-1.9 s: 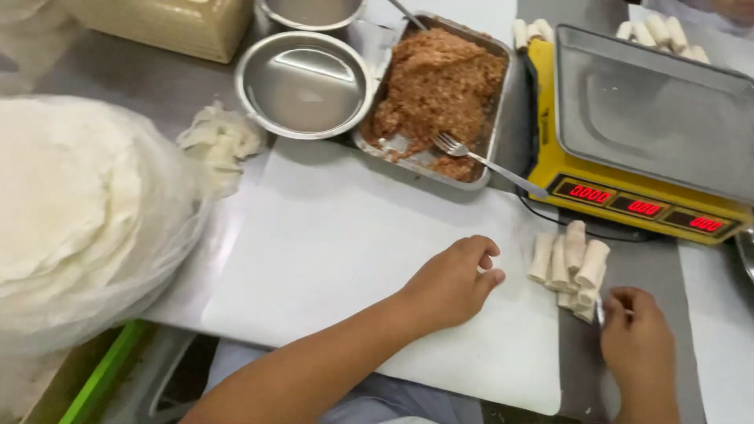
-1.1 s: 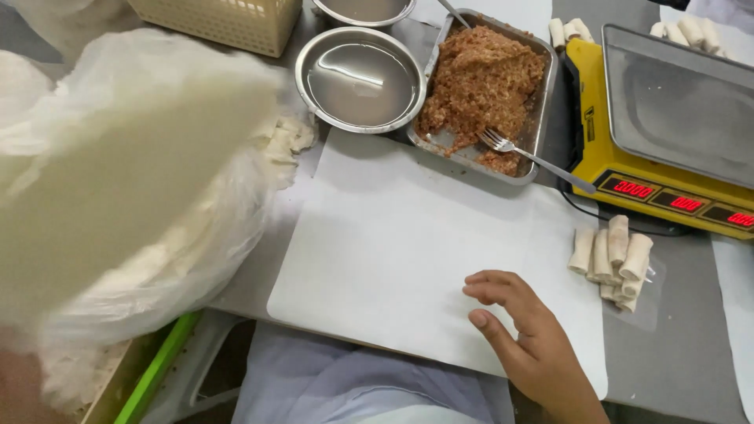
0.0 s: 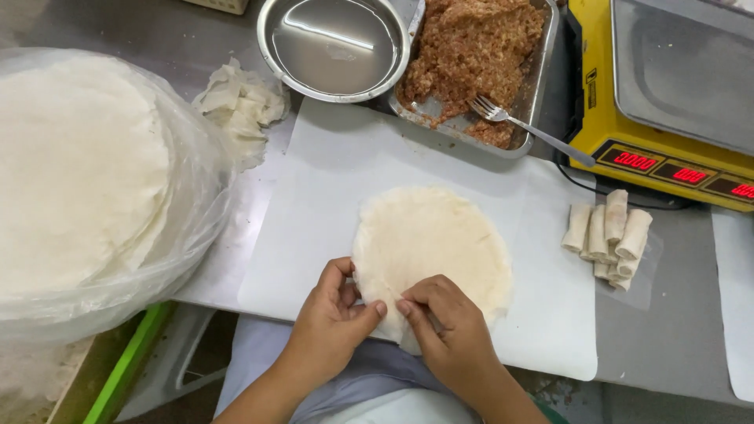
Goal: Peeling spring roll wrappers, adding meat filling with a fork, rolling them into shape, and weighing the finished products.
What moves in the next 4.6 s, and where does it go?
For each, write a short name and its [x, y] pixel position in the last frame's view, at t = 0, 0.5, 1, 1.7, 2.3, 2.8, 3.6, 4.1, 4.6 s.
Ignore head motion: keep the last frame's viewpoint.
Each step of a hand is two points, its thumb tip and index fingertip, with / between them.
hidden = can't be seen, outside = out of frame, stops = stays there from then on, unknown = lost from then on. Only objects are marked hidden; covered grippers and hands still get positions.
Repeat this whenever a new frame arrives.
thin stack of round wrappers: [432, 259] [436, 258] [416, 291] [364, 273] [373, 291] [336, 258] [327, 255] [339, 254] [328, 265]
thin spring roll wrapper: hidden hidden [431, 254] [462, 267] [437, 262] [669, 325] [491, 290] stops
left hand: [383, 303]/[373, 271] [384, 310]/[380, 267] [377, 333]/[381, 272] [313, 274]/[320, 254] [319, 291]/[330, 282] [275, 242]/[278, 218] [278, 303]/[240, 239] [280, 302]/[282, 258] [310, 332]/[291, 259]
right hand: [404, 304]/[403, 304] [415, 281]/[412, 262] [439, 237]/[440, 237] [527, 245]/[508, 236] [423, 238]/[433, 244] [682, 354]/[675, 318] [402, 304]/[394, 285] [369, 320]/[359, 337] [392, 252]/[384, 249]

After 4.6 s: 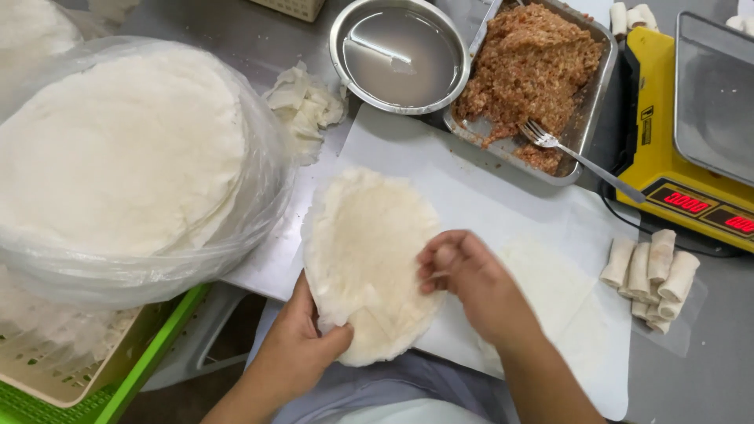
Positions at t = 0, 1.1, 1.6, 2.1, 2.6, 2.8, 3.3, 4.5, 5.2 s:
thin stack of round wrappers: [372, 265] [372, 265] [381, 245] [370, 270] [370, 274] [375, 283] [374, 274] [340, 264] [176, 195]
thin spring roll wrapper: hidden [375, 245] [364, 262] [374, 236] [376, 221] [364, 252] [382, 225] [418, 249] [352, 234]
left hand: [350, 327]/[336, 255] [351, 306]/[343, 250] [347, 279]/[349, 222] [346, 290]/[345, 227] [350, 298]/[340, 234] [349, 294]/[340, 232] [349, 300]/[339, 237] [306, 241]/[300, 213] [133, 204]/[78, 164]
right hand: [436, 260]/[427, 257] [389, 235]/[383, 239] [354, 284]/[361, 246] [375, 232]/[375, 226] [387, 223]/[384, 226] [360, 258]/[365, 239] [387, 224]/[390, 214] [443, 212]/[443, 214] [445, 264]/[437, 256]

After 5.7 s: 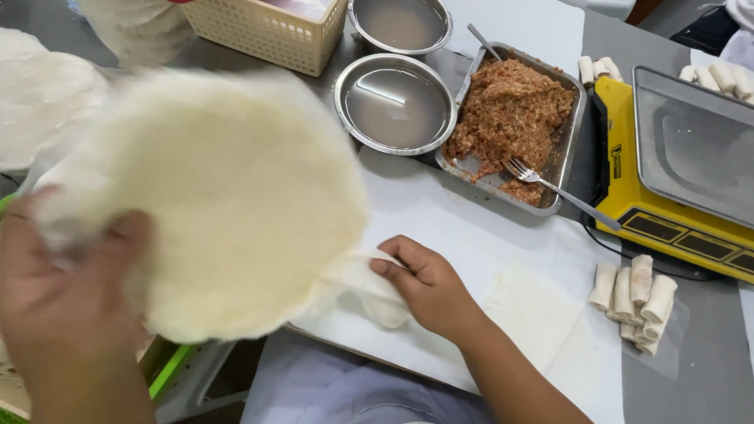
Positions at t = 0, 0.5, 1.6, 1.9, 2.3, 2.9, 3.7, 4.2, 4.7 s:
thin stack of round wrappers: [218, 206] [160, 185] stops
thin spring roll wrapper: [359, 289] [446, 315] [427, 259] [434, 251] stops
metal fork: [558, 192] [558, 192] [558, 192] [558, 192] [558, 192] [552, 162] [568, 240] [478, 302] [521, 251]
dollop of meat filling: hidden hidden hidden hidden hidden hidden [506, 207] [421, 288] [425, 287]
left hand: [129, 219]/[83, 203] [429, 297]/[430, 230] [384, 303]/[395, 295] [439, 314]/[437, 294] [477, 351]/[487, 288] [458, 399]/[478, 342] [399, 318]/[410, 323] [398, 305]/[408, 310] [403, 298]/[411, 293]
right hand: [377, 263]/[390, 275] [431, 285]/[428, 281] [471, 333]/[467, 309] [544, 255]/[534, 252] [541, 207]/[546, 206] [587, 204]/[560, 173] [585, 269]/[572, 254] [509, 322]/[492, 301] [542, 267]/[525, 258]

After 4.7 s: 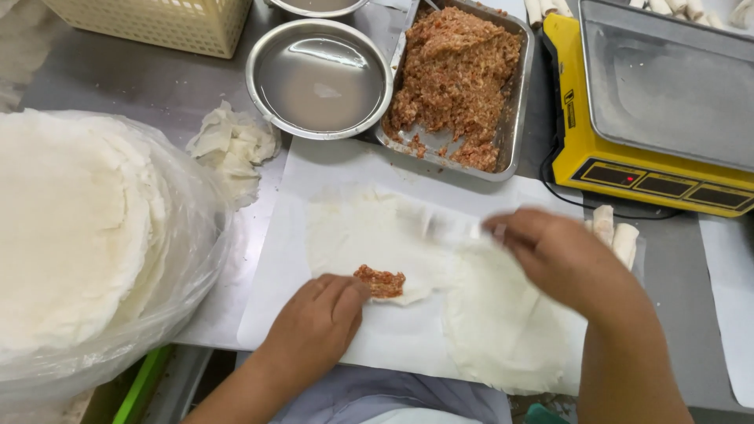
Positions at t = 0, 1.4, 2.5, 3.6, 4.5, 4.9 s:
thin spring roll wrapper: [375, 245] [373, 231] [388, 230] [380, 217] [362, 281] [367, 285]
metal fork: [471, 230] [488, 156] stops
left hand: [357, 297]/[365, 290] [346, 243]/[341, 234] [363, 269]/[380, 253] [371, 240]/[370, 225] [342, 312]/[360, 295] [344, 310]/[359, 297]
right hand: [498, 240]/[482, 232] [404, 229]/[406, 220] [414, 259]/[402, 245] [383, 222]/[383, 209] [471, 274]/[386, 267] [423, 237]/[369, 226]

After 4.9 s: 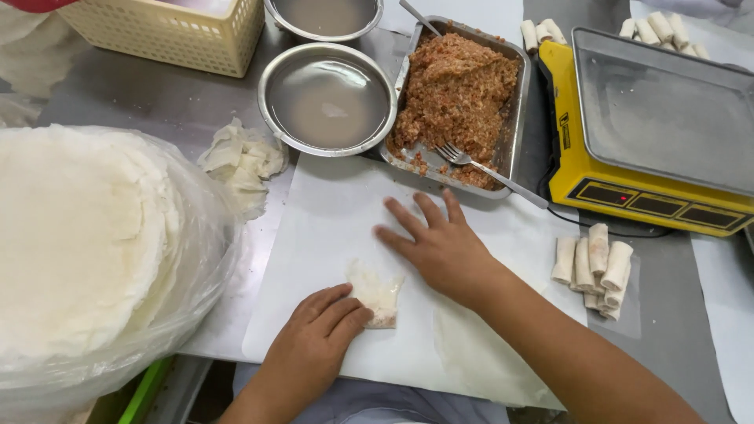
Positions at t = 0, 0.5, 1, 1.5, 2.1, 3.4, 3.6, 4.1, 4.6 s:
thin spring roll wrapper: [375, 298] [375, 301] [376, 302] [374, 301] [379, 306] [375, 301] [374, 294] [375, 295] [377, 273]
left hand: [349, 323]/[365, 311] [351, 324]/[368, 314] [356, 326]/[369, 318] [356, 326]/[368, 316] [354, 329]/[370, 319] [373, 313]/[374, 301] [370, 303]/[374, 294] [369, 300]/[366, 292] [361, 261]/[361, 259]
right hand: [427, 252]/[375, 240] [385, 255]/[353, 250] [417, 257]/[364, 227] [426, 179]/[371, 160] [393, 290]/[330, 255] [382, 311]/[381, 294] [379, 302]/[380, 294] [377, 307]/[381, 286] [392, 268]/[392, 267]

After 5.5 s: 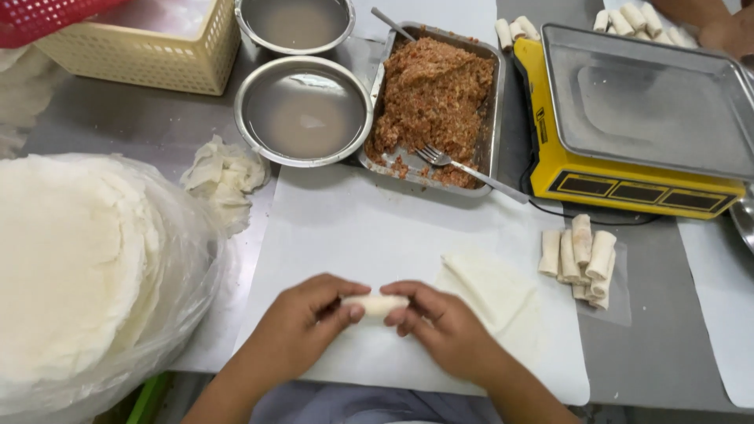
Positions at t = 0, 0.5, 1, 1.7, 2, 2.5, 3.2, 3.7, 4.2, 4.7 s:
thin spring roll wrapper: [492, 309] [492, 309] [492, 309] [492, 309] [492, 309] [477, 321] [434, 337] [387, 294] [381, 297] [381, 297]
thin spring roll wrapper: [376, 305] [406, 318] [411, 325] [507, 319] [638, 264] [589, 237] [527, 249] stops
metal fork: [469, 171] [469, 171] [469, 171] [469, 171] [469, 171] [469, 171] [469, 171] [469, 171] [491, 155] [496, 169]
left hand: [359, 311]/[370, 295] [385, 305]/[393, 301] [394, 317]/[401, 306] [493, 319]/[492, 299] [493, 279]/[495, 267] [461, 278]/[455, 270] [413, 297]/[435, 266] [382, 356]/[377, 331] [440, 394]/[447, 325] [387, 385]/[399, 357]
right hand: [395, 315]/[381, 294] [420, 333]/[408, 299] [416, 344]/[410, 309] [508, 339]/[510, 299] [628, 284]/[635, 259] [577, 249]/[591, 231] [475, 320]/[463, 306] [490, 275]/[480, 249] [517, 171]/[511, 169] [533, 192]/[508, 180]

